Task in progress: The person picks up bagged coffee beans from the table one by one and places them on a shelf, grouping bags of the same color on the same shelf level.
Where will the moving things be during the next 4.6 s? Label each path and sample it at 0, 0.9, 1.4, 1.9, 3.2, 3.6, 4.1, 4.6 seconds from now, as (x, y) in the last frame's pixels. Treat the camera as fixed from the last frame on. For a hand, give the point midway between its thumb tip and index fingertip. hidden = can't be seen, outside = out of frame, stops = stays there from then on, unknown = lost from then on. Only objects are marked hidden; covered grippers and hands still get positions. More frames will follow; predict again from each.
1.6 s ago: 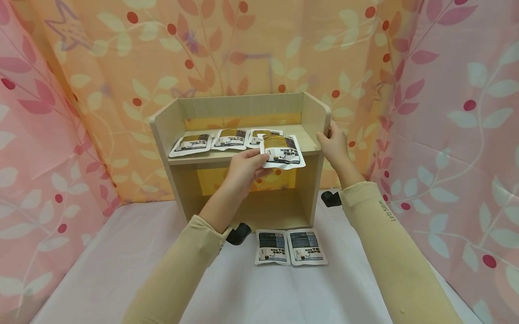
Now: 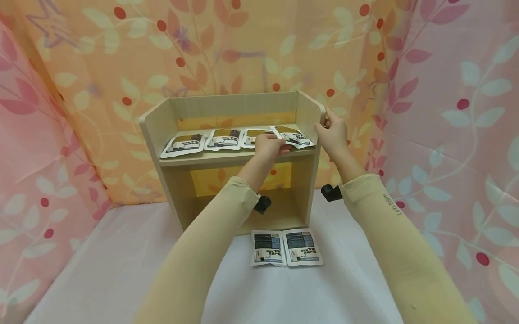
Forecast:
left hand: (282, 137) (276, 141) (278, 134) (282, 139) (242, 147) (210, 161) (190, 178) (177, 192)
right hand: (318, 113) (318, 113) (318, 114) (317, 114) (320, 125) (325, 139) (332, 153) (331, 169)

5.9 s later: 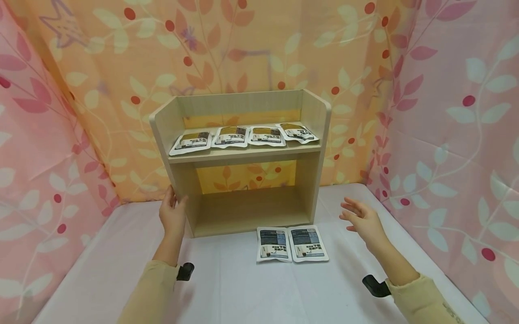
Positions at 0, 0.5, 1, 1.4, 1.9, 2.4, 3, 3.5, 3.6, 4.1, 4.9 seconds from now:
blue-label coffee bag: (307, 243) (307, 243) (307, 243) (307, 243) (303, 240) (303, 238) (303, 231) (295, 219) (293, 216) (288, 211) (284, 209)
right hand: (344, 205) (338, 218) (333, 238) (326, 244) (316, 245) (315, 241) (316, 230) (309, 218) (307, 215) (301, 211) (294, 210)

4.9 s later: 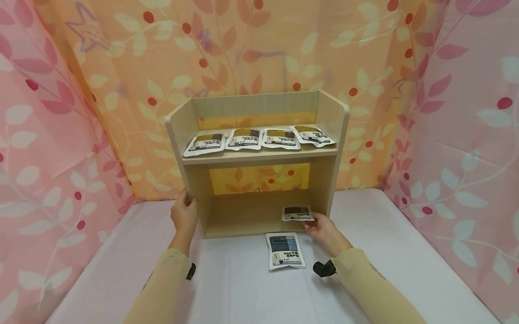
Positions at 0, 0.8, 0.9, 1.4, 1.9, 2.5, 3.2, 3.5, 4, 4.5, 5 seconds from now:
right hand: (307, 214) (319, 225) (320, 227) (319, 239) (317, 256) (313, 258) (312, 258) (308, 257) (297, 258) (295, 253) (294, 253)

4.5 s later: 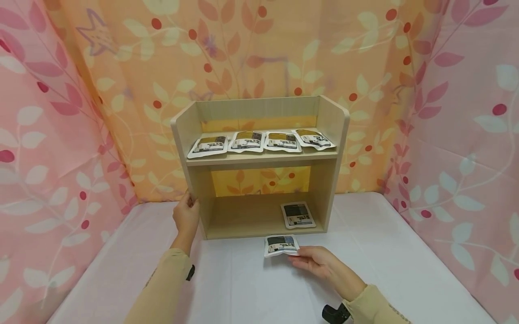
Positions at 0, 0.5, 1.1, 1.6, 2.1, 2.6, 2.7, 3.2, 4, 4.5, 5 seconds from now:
blue-label coffee bag: (281, 245) (279, 246) (274, 239) (274, 235) (270, 232) (268, 230) (268, 229) (266, 225) (266, 220) (266, 216) hidden
right hand: (295, 254) (294, 254) (291, 247) (289, 243) (285, 239) (283, 236) (282, 235) (281, 230) (281, 228) (279, 226) unknown

